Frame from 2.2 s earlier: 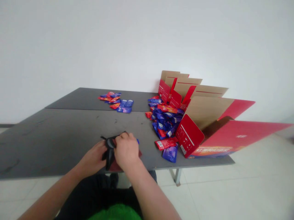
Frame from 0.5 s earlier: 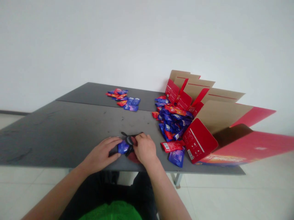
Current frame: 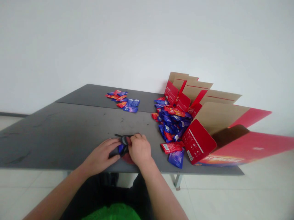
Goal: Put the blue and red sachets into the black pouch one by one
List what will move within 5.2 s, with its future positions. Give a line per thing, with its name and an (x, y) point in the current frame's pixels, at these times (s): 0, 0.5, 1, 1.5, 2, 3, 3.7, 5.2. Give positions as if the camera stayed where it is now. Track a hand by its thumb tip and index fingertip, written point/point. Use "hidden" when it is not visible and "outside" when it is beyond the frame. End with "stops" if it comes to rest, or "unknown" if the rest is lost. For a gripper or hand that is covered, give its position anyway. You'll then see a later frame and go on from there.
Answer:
black and dark red cloth pouch: (126, 149) (127, 149) (132, 150) (137, 146) (144, 146) (138, 142) (116, 150) (126, 143)
blue sachet: (120, 149) (122, 149) (124, 147) (124, 146) (128, 140) (127, 144) (139, 139) (120, 144)
left hand: (118, 154)/(124, 144) (118, 154)/(123, 144) (118, 155)/(122, 142) (121, 152)/(125, 143) (124, 133)/(123, 138) (120, 150)/(124, 139) (119, 148)/(125, 142) (119, 149)/(123, 140)
right hand: (130, 140)/(131, 143) (131, 138)/(132, 142) (138, 143)/(138, 144) (137, 141)/(139, 145) (144, 139)/(145, 140) (141, 134)/(141, 136) (121, 143)/(122, 142) (130, 137)/(132, 138)

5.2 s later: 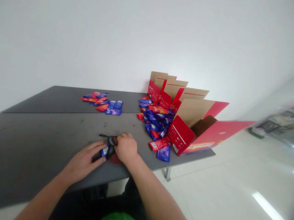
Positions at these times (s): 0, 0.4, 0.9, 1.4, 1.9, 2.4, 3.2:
black and dark red cloth pouch: (112, 150) (99, 158) (100, 158) (103, 158) (103, 158) (121, 164) (119, 169)
blue sachet: (105, 152) (126, 142) (126, 142) (127, 140) (128, 140) (119, 143) hidden
right hand: (116, 142)/(118, 143) (104, 151)/(106, 149) (103, 148)/(106, 148) (107, 149)/(110, 147) (108, 149)/(110, 148) (125, 155)/(126, 154) (124, 163)/(125, 159)

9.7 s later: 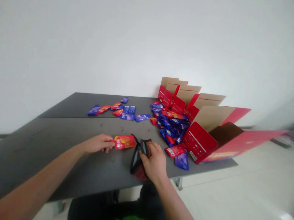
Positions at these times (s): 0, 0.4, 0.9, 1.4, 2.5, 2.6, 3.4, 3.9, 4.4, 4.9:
black and dark red cloth pouch: (140, 159) (126, 142) (124, 141) (123, 150) (126, 154) (136, 148) (122, 150) (124, 149) (122, 153) (123, 154)
red sachet: (124, 142) (117, 145) (118, 147) (116, 152) (116, 152) (125, 150) (119, 150) (115, 150) stops
left hand: (117, 144)/(112, 148) (115, 144)/(109, 152) (115, 145)/(111, 151) (116, 151)/(114, 152) (119, 154)/(118, 151) (119, 154)/(118, 152) (119, 153)/(117, 153) (119, 153)/(118, 152) (119, 154)/(117, 153) (117, 155)/(116, 152)
right hand: (142, 151)/(142, 146) (126, 138)/(127, 136) (123, 139)/(123, 135) (127, 143)/(129, 143) (130, 147)/(129, 144) (139, 142)/(138, 142) (127, 142)/(127, 142) (130, 143)/(129, 141) (127, 145)/(127, 143) (127, 145)/(127, 143)

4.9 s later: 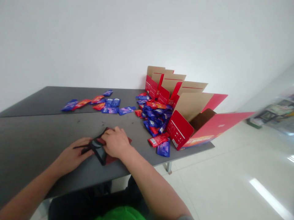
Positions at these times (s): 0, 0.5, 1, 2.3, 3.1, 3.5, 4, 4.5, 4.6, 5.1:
black and dark red cloth pouch: (102, 149) (106, 149) (104, 149) (129, 157) (129, 157) (129, 156) (94, 155) (97, 154) (103, 155) (102, 155)
red sachet: (95, 149) (95, 150) hidden (114, 139) (113, 131) (113, 132) hidden hidden hidden hidden
left hand: (95, 151)/(96, 149) (97, 150)/(96, 149) (97, 150)/(96, 151) (110, 151)/(112, 141) (105, 138)/(108, 138) (108, 136)/(109, 138) (95, 151)/(94, 158) (97, 151)/(98, 157) stops
right hand: (105, 140)/(106, 138) (110, 139)/(111, 138) (107, 138)/(108, 138) (133, 148)/(132, 149) (132, 148)/(132, 149) (133, 149)/(132, 149) (101, 148)/(100, 144) (105, 146)/(104, 142) (109, 147)/(107, 144) (108, 145)/(106, 145)

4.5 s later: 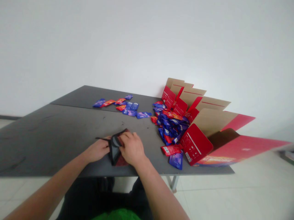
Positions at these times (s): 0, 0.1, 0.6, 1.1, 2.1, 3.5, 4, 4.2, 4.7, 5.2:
black and dark red cloth pouch: (117, 149) (121, 152) (120, 151) (124, 151) (125, 150) (115, 152) (114, 152) (126, 148) (125, 151) (124, 152)
right hand: (125, 144)/(124, 140) (126, 145)/(125, 142) (126, 144)/(124, 143) (130, 142)/(128, 144) (130, 141)/(129, 142) (124, 141)/(123, 142) (123, 142)/(122, 143) (132, 141)/(131, 143) (131, 143)/(130, 143) (130, 143)/(129, 144)

